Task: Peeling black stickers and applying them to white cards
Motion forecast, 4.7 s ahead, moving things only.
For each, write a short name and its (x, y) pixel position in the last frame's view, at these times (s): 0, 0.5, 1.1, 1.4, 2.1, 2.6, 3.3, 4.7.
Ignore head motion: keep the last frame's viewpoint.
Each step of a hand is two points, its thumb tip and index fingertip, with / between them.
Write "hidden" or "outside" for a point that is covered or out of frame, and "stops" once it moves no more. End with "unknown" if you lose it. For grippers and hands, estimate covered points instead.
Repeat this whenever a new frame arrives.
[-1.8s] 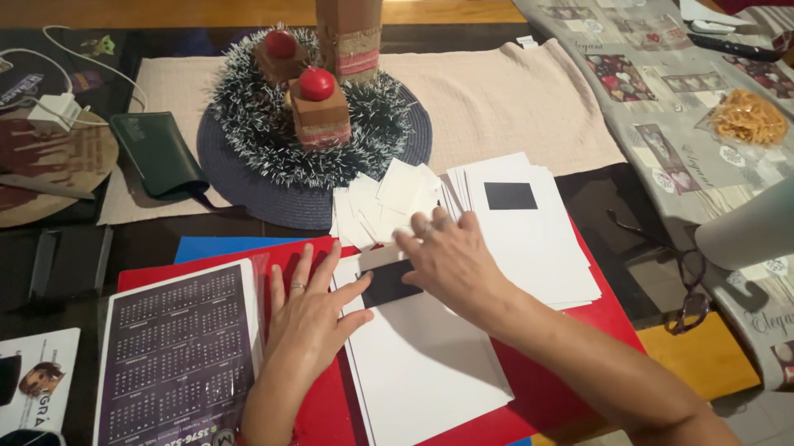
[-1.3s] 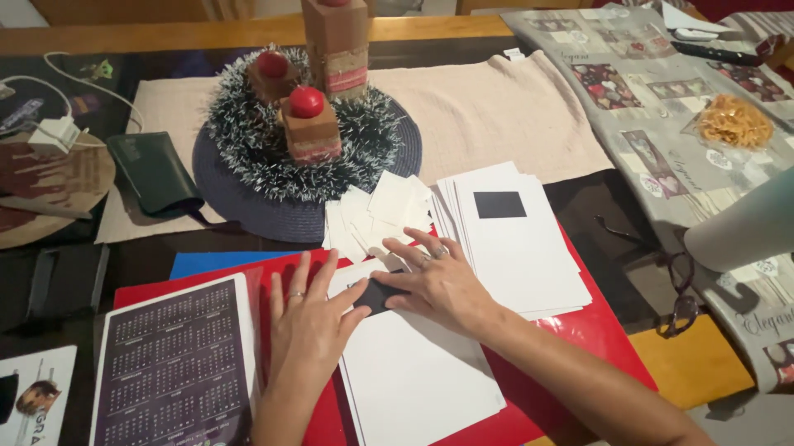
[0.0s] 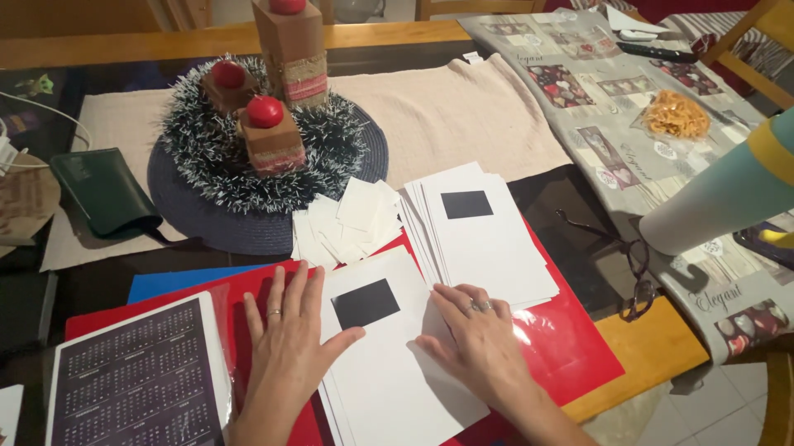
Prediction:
white card with black sticker: (399, 349) (419, 332) (499, 235) (488, 243) stops
left hand: (363, 335)/(318, 269) (353, 311)/(309, 260) (334, 305)/(309, 269) (321, 310)/(302, 270) (308, 309)/(301, 269) (291, 310)/(299, 268) (219, 302)/(236, 264) (40, 307)/(0, 325)
right hand: (423, 338)/(434, 298) (459, 306)/(474, 328) (527, 215)/(525, 232) (512, 219)/(521, 237) (472, 236)/(466, 224) (393, 281)/(380, 265) (392, 293)/(377, 277) (388, 297)/(375, 277)

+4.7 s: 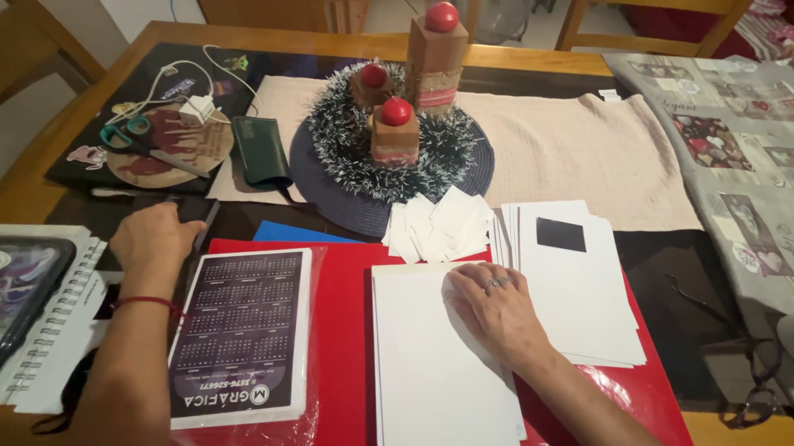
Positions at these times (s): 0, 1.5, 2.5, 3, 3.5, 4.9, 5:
stack of white-backed stickers: (190, 217) (301, 221) (346, 243) stops
black rectangular sticker: hidden hidden hidden hidden (349, 232) (356, 215) (381, 204)
left hand: (202, 222)/(176, 227) (290, 205)/(305, 209) (344, 263)/(353, 226) (346, 259)/(349, 232) (330, 250)/(334, 255) (359, 207)/(349, 208) (377, 211)/(369, 210)

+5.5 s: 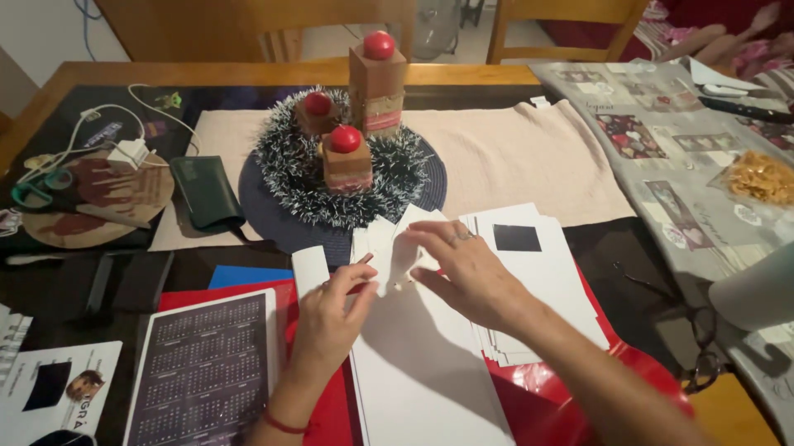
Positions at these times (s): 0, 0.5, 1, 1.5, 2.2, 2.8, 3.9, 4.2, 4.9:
black rectangular sticker: (367, 263) (374, 272) (374, 268) (379, 267) stops
left hand: (376, 288)/(373, 274) (368, 287)/(369, 270) (371, 286)/(377, 274) (398, 311)/(383, 252) (409, 318)/(375, 251) (410, 319)/(374, 251) stops
right hand: (415, 274)/(405, 237) (394, 273)/(383, 257) (389, 260)/(388, 251) (388, 268)/(386, 262) (391, 268)/(384, 257) (387, 270)/(381, 258) (387, 269)/(388, 266) (390, 265)/(389, 271) (387, 267)/(386, 261)

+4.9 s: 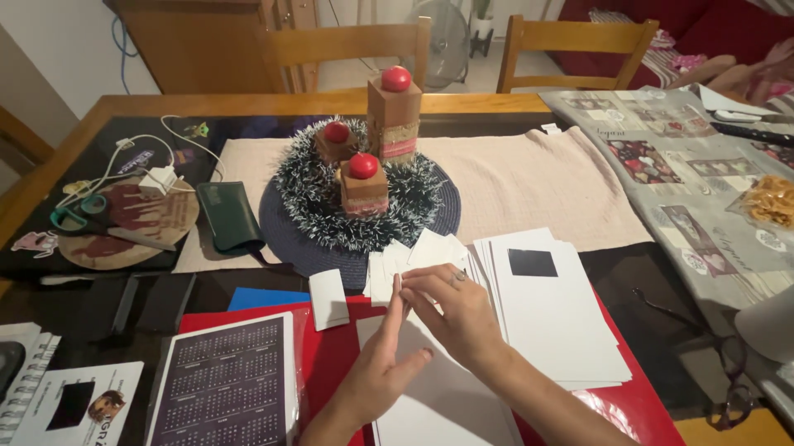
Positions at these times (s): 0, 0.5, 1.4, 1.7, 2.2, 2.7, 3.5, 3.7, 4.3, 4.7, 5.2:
left hand: (428, 350)/(396, 278) (427, 350)/(394, 277) (429, 350)/(395, 279) (426, 347)/(391, 276) (426, 349)/(393, 279) (426, 350)/(392, 279) (430, 354)/(391, 279) (430, 355)/(392, 282) (433, 355)/(393, 282) (413, 329)/(400, 278) (389, 306)/(391, 307)
right hand: (405, 291)/(404, 285) (404, 293)/(402, 285) (407, 290)/(400, 286) (405, 293)/(400, 285) (407, 294)/(399, 285) (405, 294)/(399, 286) (405, 294)/(398, 287) (403, 295)/(396, 286) (406, 297)/(401, 293) (416, 296)/(416, 296) (429, 275)/(426, 270)

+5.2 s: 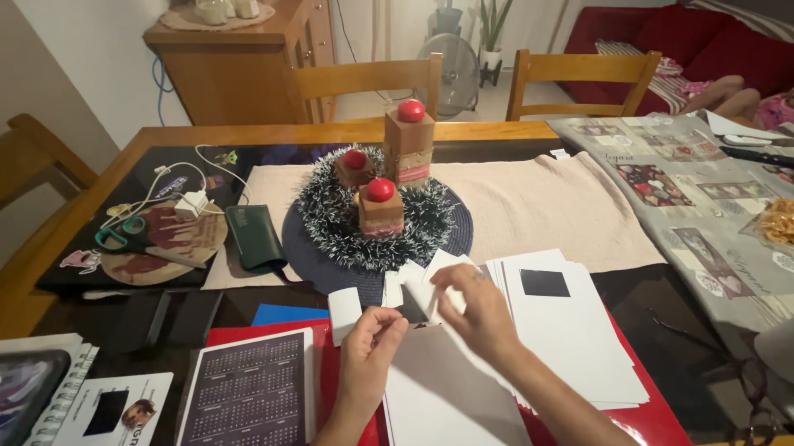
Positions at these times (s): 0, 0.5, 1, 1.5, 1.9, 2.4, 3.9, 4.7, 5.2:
black rectangular sticker: (411, 307) (406, 298) (408, 300) (446, 330) (434, 368) (429, 369) (426, 366) stops
white sticker backing paper: (422, 292) (438, 284) stops
left hand: (403, 322)/(404, 323) (383, 312)/(387, 312) (379, 310)/(381, 308) (404, 361)/(393, 316) (404, 404)/(392, 339) (401, 408)/(394, 345) (400, 405)/(402, 356) (403, 407)/(397, 350) (405, 406)/(393, 345)
right hand: (441, 293)/(438, 288) (453, 269)/(455, 276) (423, 314)/(428, 291) (471, 319)/(467, 326) (451, 347)/(454, 358) (445, 348)/(441, 356) (441, 357)/(446, 346) (444, 361)/(440, 346) (410, 385)/(405, 356)

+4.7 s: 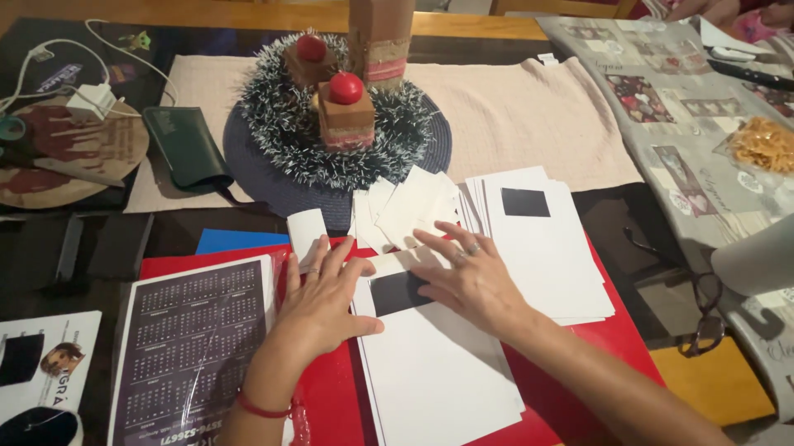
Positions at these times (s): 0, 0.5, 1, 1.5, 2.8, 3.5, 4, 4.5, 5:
white card: (434, 347) (434, 347) (434, 347) (434, 347) (534, 279) (538, 252) stops
black rectangular sticker: (401, 291) (396, 292) (403, 291) (403, 291) (503, 210) (517, 201) stops
left hand: (379, 334)/(370, 277) (380, 333)/(366, 271) (378, 329)/(367, 270) (379, 329)/(367, 271) (369, 256)/(347, 226) (370, 285)/(355, 242) (341, 279)/(374, 252) (339, 280)/(376, 251) (270, 229)/(259, 195)
right hand: (422, 287)/(418, 271) (386, 312)/(379, 282) (460, 282)/(457, 245) (447, 287)/(443, 248) (546, 220)/(542, 220) (558, 199)/(576, 204) (462, 445)/(422, 408) (450, 433)/(433, 383) (424, 320)/(411, 283)

